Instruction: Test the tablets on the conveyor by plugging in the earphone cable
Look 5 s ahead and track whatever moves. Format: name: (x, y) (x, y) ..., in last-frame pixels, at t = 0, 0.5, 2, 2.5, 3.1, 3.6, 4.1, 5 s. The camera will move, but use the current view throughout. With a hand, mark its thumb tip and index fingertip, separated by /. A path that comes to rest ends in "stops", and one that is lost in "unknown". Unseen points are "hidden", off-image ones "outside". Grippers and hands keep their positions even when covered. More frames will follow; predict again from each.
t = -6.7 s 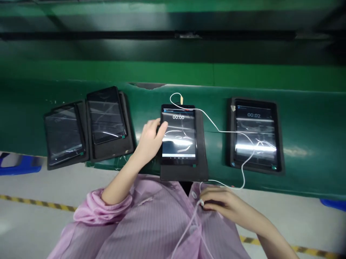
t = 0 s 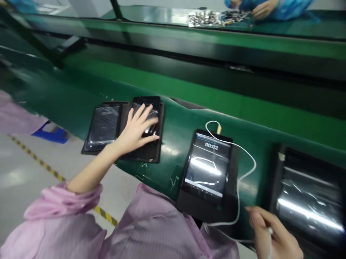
white earphone cable: (253, 167) (233, 167) hidden hidden outside outside outside (272, 155)
black tablet on foam tray: (208, 167) (208, 167) (241, 104) (263, 97) (268, 101) (279, 99) (289, 98) outside
black tablet: (312, 201) (312, 201) (312, 201) (312, 201) (310, 204) (283, 192) (248, 183) (233, 178)
black foam tray: (309, 204) (309, 204) (309, 204) (309, 204) (309, 206) (282, 194) (244, 184) (233, 180)
left hand: (160, 138)/(160, 125) (193, 148)/(191, 140) (237, 79)/(234, 89) (266, 92)/(263, 91) (277, 180)/(273, 165) (261, 124)/(257, 126) (233, 130)/(252, 129) (231, 146)/(226, 133)
right hand: (253, 212)/(246, 212) (223, 125)/(222, 134) unknown

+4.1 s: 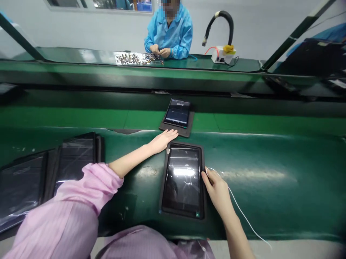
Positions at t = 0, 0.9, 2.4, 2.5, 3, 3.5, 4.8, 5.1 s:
white earphone cable: (238, 205) (191, 151) (234, 169) (241, 181) (223, 175) (202, 188) (208, 196) (207, 196)
black tablet on foam tray: (178, 114) (224, 123) stops
black tablet: (183, 180) (173, 180) (171, 192) (171, 193) (169, 183) (169, 176) stops
black foam tray: (183, 181) (174, 182) (169, 188) stops
left hand: (165, 140)/(178, 135) (161, 155)/(159, 145) (135, 200)/(151, 188) (135, 201)/(151, 189) (136, 192)/(152, 182) (159, 140)/(162, 149) (184, 156)/(180, 144) (181, 159)/(178, 144)
right hand: (202, 171)/(200, 176) (177, 150)/(184, 153) (194, 177)/(189, 184) (193, 184)/(185, 191) (184, 176)/(177, 184) (200, 248)/(187, 228) outside (201, 256)/outside

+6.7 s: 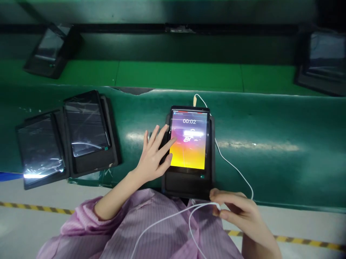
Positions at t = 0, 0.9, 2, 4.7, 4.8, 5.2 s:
white earphone cable: (232, 165) hidden hidden hidden hidden (253, 158)
left hand: (169, 153)/(178, 136) (182, 159)/(172, 129) (176, 152)/(172, 131) (183, 162)/(175, 136) (183, 163)/(175, 137) (184, 172)/(174, 142)

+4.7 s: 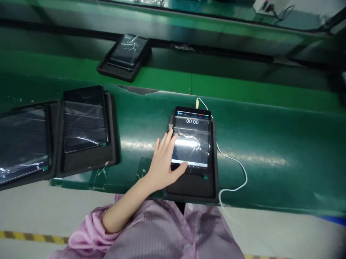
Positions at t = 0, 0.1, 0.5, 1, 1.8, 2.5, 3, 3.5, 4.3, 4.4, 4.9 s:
white earphone cable: hidden hidden (255, 156) (224, 143) (262, 145) (233, 135) (237, 158) (276, 225) (332, 205) (334, 206) outside
black tablet: (191, 142) (190, 142) (191, 143) (191, 144) (193, 147) (193, 147) (190, 171) (225, 164) (295, 149) stops
black foam tray: (192, 158) (192, 158) (192, 158) (192, 158) (192, 158) (192, 158) (190, 172) (222, 166) (294, 151) stops
black tablet on foam tray: (127, 53) (127, 53) (127, 53) (127, 53) (127, 53) (127, 53) (127, 53) (127, 53) (218, 44) (224, 42) (240, 56)
left hand: (186, 161)/(179, 134) (187, 163)/(179, 134) (187, 173)/(179, 140) (180, 178)/(177, 146) (183, 175)/(176, 143) (184, 173)/(171, 141) (166, 162)/(166, 147) (207, 150)/(198, 152) (182, 80)/(179, 79) (184, 77)/(181, 80) (188, 97)/(187, 98)

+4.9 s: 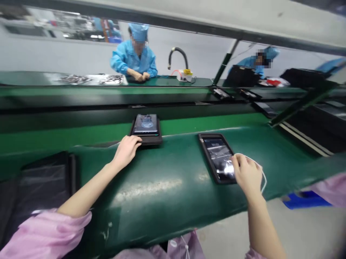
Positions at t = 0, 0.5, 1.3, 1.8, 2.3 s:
white earphone cable: (262, 173) (167, 148) (168, 169) (164, 167) (171, 178)
black tablet on foam tray: (146, 127) (150, 188) (153, 192) (152, 193) (152, 188)
left hand: (140, 143)/(142, 143) (135, 244)/(139, 239) (147, 224)/(123, 187) (149, 222)/(123, 188) (148, 224)/(122, 185)
right hand: (232, 157)/(231, 160) (161, 147)/(165, 146) (138, 149)/(145, 149) (137, 151)/(144, 152) (146, 151)/(147, 152)

